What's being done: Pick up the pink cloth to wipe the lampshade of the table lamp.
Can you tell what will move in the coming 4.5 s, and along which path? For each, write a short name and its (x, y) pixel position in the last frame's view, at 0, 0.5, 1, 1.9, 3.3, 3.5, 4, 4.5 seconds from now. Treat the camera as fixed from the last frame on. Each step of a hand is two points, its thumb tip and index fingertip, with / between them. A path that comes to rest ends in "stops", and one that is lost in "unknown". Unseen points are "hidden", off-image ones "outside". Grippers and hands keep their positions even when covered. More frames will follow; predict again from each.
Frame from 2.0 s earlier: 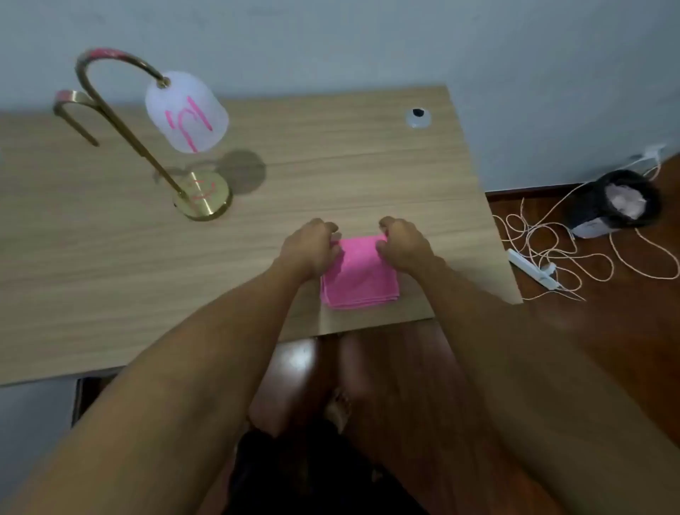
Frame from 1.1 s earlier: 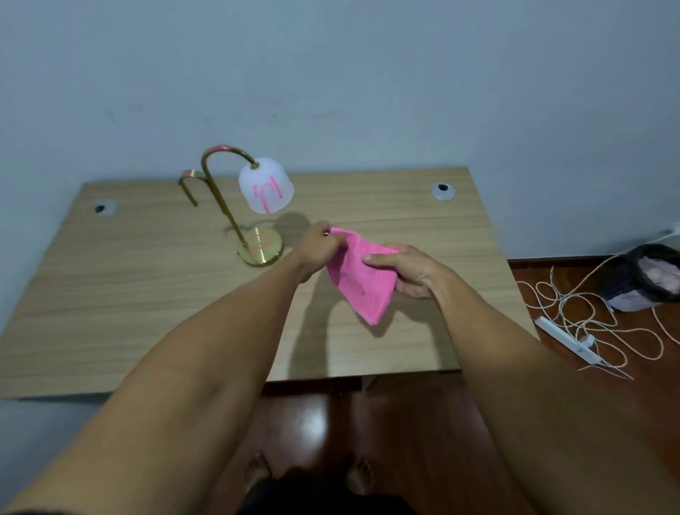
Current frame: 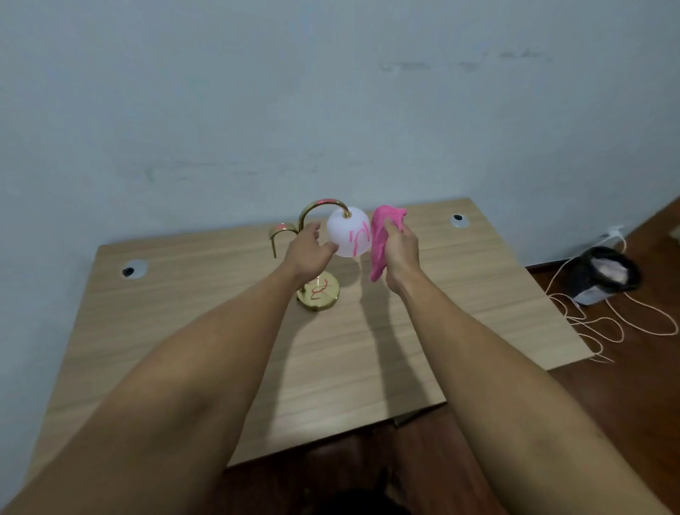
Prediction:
pink cloth: (384, 238) (370, 229) (359, 234) (362, 227) (359, 244) (363, 226) (357, 231) (359, 232)
left hand: (336, 243)/(316, 224) (333, 221)/(331, 209) (332, 218)/(339, 212) (343, 223)/(338, 210) (344, 219)/(341, 206) (345, 219)/(340, 206) (343, 220)/(341, 207) (338, 220)/(334, 217)
right hand: (384, 221)/(376, 219) (353, 253)/(365, 222) (352, 265)/(372, 226) (365, 238)/(364, 200) (342, 269)/(369, 236) (347, 249)/(372, 218) (347, 258)/(365, 223) (350, 256)/(368, 224)

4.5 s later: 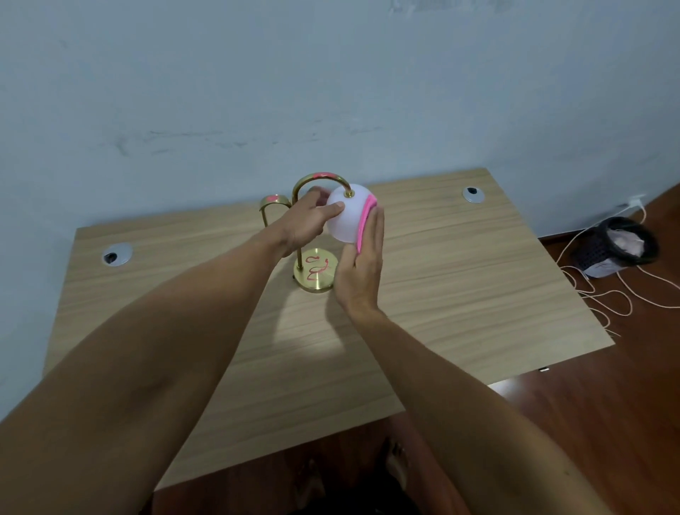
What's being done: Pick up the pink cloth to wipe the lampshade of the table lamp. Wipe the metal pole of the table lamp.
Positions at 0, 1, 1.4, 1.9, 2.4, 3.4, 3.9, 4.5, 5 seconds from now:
pink cloth: (365, 219) (369, 213) (368, 206) (365, 227) (389, 298) (394, 207) (343, 189) (349, 190) (341, 188)
left hand: (341, 203)/(336, 198) (335, 199)/(338, 195) (336, 199)/(338, 197) (336, 200)/(347, 195) (337, 202)/(347, 195) (307, 206)/(297, 218) (305, 188)/(307, 191) (312, 197)/(308, 195) (312, 204)/(308, 201)
right hand: (356, 247)/(376, 209) (379, 202)/(363, 182) (368, 225)/(372, 184) (355, 275)/(358, 226) (420, 280)/(399, 278) (405, 202)/(390, 188) (314, 194)/(314, 156) (336, 203)/(333, 162) (346, 222)/(321, 171)

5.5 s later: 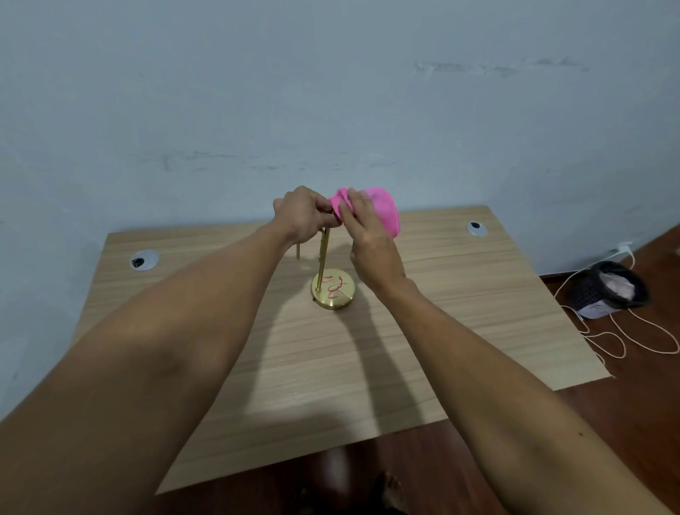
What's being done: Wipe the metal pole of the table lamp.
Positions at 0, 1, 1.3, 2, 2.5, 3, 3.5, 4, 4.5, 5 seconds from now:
pink cloth: (370, 209) (371, 208) (366, 210) (349, 225) (392, 211) (362, 188) (362, 196) (378, 199) (370, 201) (359, 201)
left hand: (343, 218)/(338, 217) (312, 251)/(313, 250) stops
right hand: (373, 241)/(348, 197) (374, 234)/(363, 192) (358, 253)/(348, 204) (341, 246)/(336, 218) (412, 212)/(397, 183) (371, 215)/(348, 203) (380, 210)/(361, 204) (399, 238)/(372, 203) (391, 239)/(359, 207) (375, 235)/(342, 211)

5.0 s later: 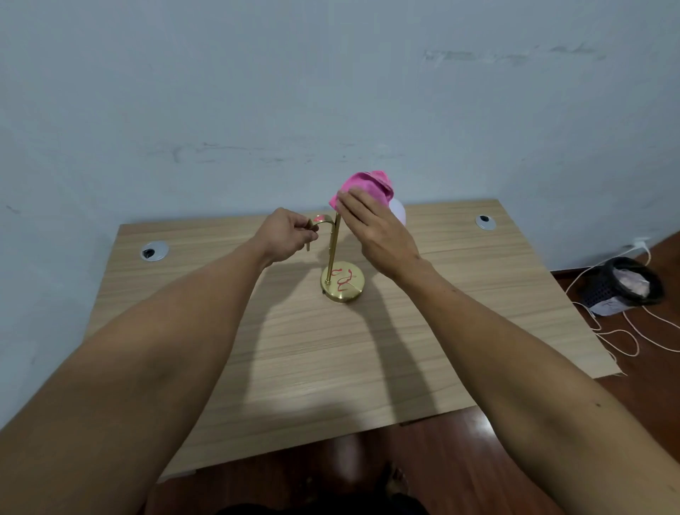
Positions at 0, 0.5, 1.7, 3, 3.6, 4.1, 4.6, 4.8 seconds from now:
pink cloth: (364, 190) (383, 187) (337, 220) (335, 226) (333, 226) (331, 234) (354, 282) (361, 283)
left hand: (313, 238)/(314, 238) (313, 236)/(315, 237) (315, 245)/(314, 242) (316, 251)/(322, 249) (317, 250)/(321, 249) (318, 250)/(322, 246) (319, 253)/(319, 248) (312, 274)/(310, 270)
right hand: (380, 225)/(347, 201) (375, 213)/(346, 199) (337, 230)/(332, 192) (328, 260)/(315, 236) (334, 252)/(316, 228) (333, 242)/(323, 216) (372, 267)/(354, 262) (379, 267)/(368, 253)

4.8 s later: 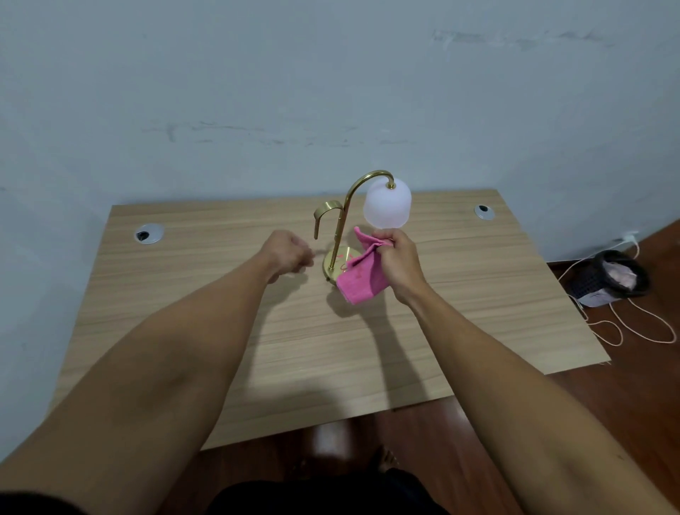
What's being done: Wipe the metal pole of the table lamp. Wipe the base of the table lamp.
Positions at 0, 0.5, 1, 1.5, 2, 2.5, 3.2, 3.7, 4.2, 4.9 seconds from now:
pink cloth: (363, 270) (373, 296) (387, 292) (402, 303) (375, 247) (359, 263) stops
left hand: (313, 259)/(311, 255) (347, 295)/(348, 265) (376, 277)/(370, 275) (355, 276)/(354, 282) (345, 236)/(339, 236) (342, 229)/(337, 232) stops
right hand: (382, 254)/(371, 239) (362, 277)/(365, 272) (391, 268)/(382, 272) (403, 282)/(400, 286) (367, 250)/(363, 240) (340, 281)/(339, 257) (340, 285)/(335, 259) (346, 286)/(342, 261) (342, 276)/(341, 253) (344, 277)/(341, 254)

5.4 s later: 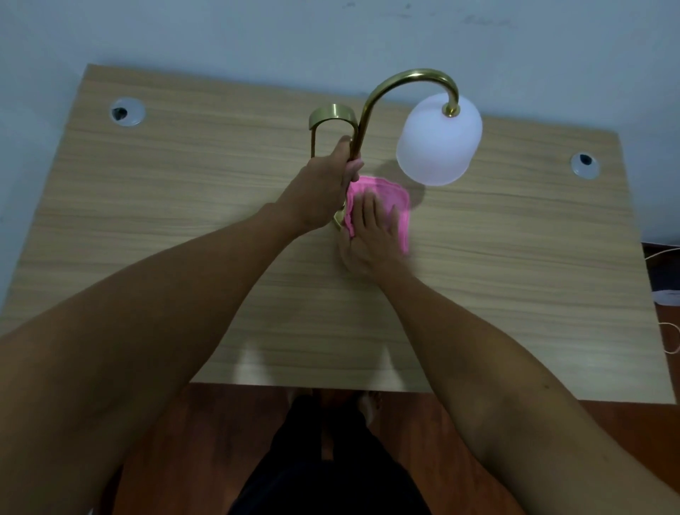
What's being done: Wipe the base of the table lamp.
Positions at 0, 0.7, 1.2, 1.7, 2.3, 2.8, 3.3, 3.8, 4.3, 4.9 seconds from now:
pink cloth: (378, 211) (383, 220) (375, 220) (369, 224) (359, 236) (376, 208) (374, 190) (377, 233) (368, 232) (408, 203)
right hand: (345, 229)/(360, 195) (350, 231)/(369, 200) (342, 236)/(358, 203) (336, 242)/(350, 208) (322, 242)/(348, 211) (343, 221)/(360, 189) (346, 205)/(344, 181) (352, 254)/(362, 220) (342, 266)/(336, 238) (408, 216)/(396, 200)

